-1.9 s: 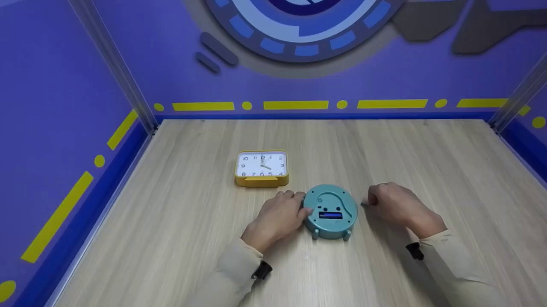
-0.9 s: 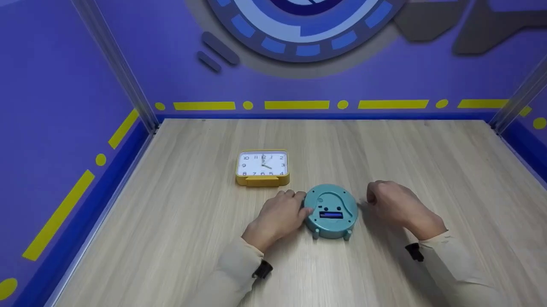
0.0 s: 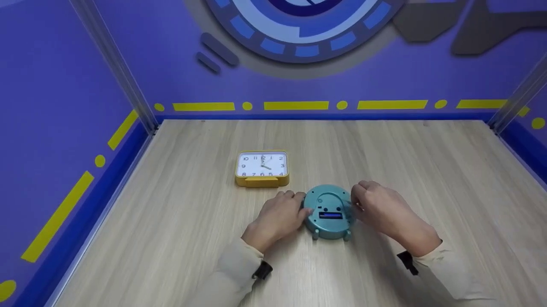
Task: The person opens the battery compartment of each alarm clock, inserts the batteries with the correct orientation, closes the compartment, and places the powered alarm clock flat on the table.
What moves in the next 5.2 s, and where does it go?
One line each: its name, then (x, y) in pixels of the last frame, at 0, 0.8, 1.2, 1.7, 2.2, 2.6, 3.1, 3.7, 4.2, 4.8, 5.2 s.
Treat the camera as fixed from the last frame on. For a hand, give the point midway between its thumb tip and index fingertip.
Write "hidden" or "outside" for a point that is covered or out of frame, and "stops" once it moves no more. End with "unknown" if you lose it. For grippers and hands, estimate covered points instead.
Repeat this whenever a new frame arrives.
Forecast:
small teal battery cover: (347, 208) (330, 214) (326, 216) stops
right hand: (358, 207) (341, 217) (336, 219) (333, 218) (334, 216) (335, 217) (335, 219) (343, 208) (346, 211) stops

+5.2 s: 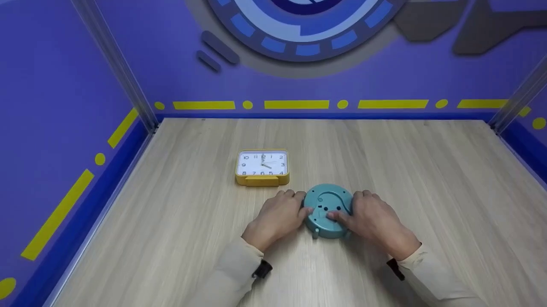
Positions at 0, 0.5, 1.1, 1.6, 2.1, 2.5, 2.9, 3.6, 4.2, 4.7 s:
right hand: (346, 214) (345, 213) (350, 211) (355, 211) (356, 213) (356, 215) (356, 214) (355, 212) (357, 207) (351, 204)

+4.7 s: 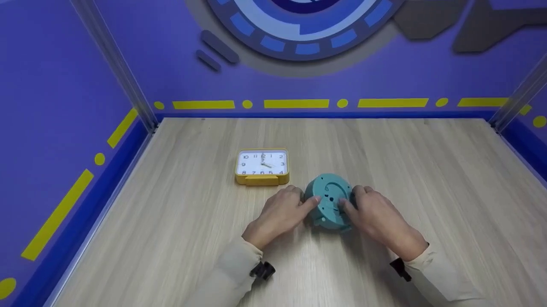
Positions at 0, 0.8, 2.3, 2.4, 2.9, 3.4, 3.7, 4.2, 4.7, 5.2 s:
left hand: (313, 205) (318, 196) (327, 196) (328, 195) (328, 193) (328, 195) (326, 196) (319, 203) (322, 208) (321, 207)
right hand: (351, 203) (345, 202) (341, 193) (342, 190) (340, 187) (342, 186) (344, 185) (350, 185) (357, 186) (363, 187)

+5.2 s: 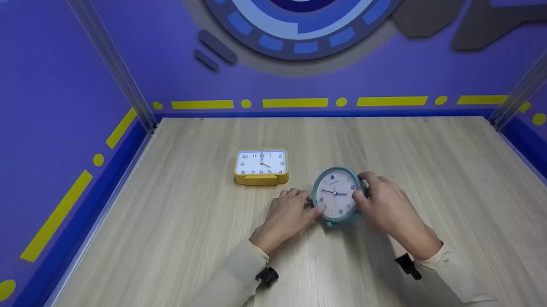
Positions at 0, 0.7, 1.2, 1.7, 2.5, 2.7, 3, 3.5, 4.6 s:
left hand: (320, 207) (319, 204) (318, 205) (317, 206) (315, 207) (315, 204) (315, 205) (315, 206) (318, 191)
right hand: (362, 186) (362, 197) (360, 201) (358, 206) (360, 212) (359, 211) (359, 210) (359, 209) (360, 195)

